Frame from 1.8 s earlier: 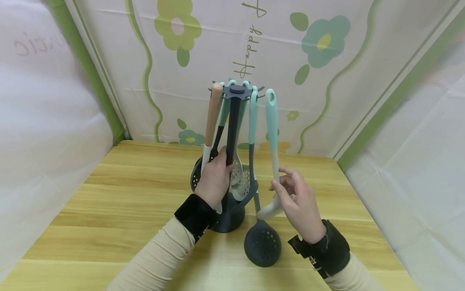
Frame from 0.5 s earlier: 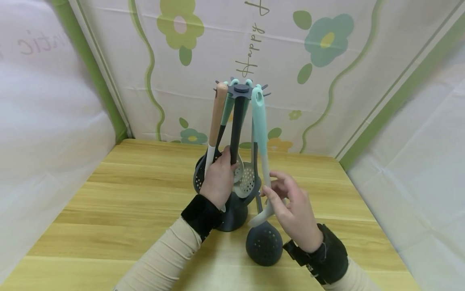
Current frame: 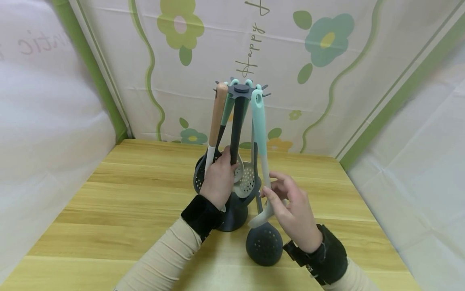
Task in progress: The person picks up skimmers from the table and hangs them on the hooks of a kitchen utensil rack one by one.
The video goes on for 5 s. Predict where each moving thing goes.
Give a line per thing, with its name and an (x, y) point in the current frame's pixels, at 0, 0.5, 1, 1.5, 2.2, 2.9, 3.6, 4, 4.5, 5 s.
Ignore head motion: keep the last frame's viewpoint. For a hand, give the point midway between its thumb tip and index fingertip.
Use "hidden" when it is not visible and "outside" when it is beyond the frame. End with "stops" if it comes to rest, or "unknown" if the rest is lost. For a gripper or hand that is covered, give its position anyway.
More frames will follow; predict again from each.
white skimmer with mint handle: (264, 163) (263, 164) (257, 164) (249, 162) stops
dark gray skimmer with mint handle: (262, 226) (262, 226) (262, 226) (262, 226) (262, 226) (262, 226) (262, 226) (262, 226) (266, 215) (267, 216)
right hand: (266, 184) (264, 185) (258, 184) (251, 187) (260, 189) (264, 191) (263, 203) (262, 207) (261, 215) (260, 217)

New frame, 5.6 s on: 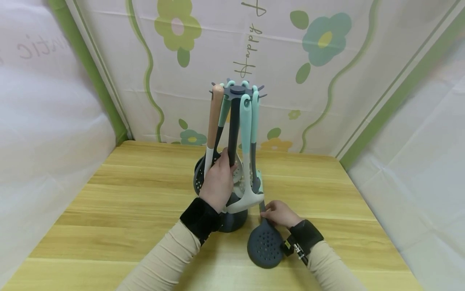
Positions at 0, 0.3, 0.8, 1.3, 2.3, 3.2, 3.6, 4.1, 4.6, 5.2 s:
dark gray skimmer with mint handle: (264, 217) (265, 216) (269, 208) (270, 199) (274, 183) (271, 172) (262, 169) (244, 170) (240, 171) (238, 173)
right hand: (263, 215) (263, 211) (268, 204) (270, 198) (274, 189) (268, 190) (258, 191) (245, 196) (241, 195) (238, 195)

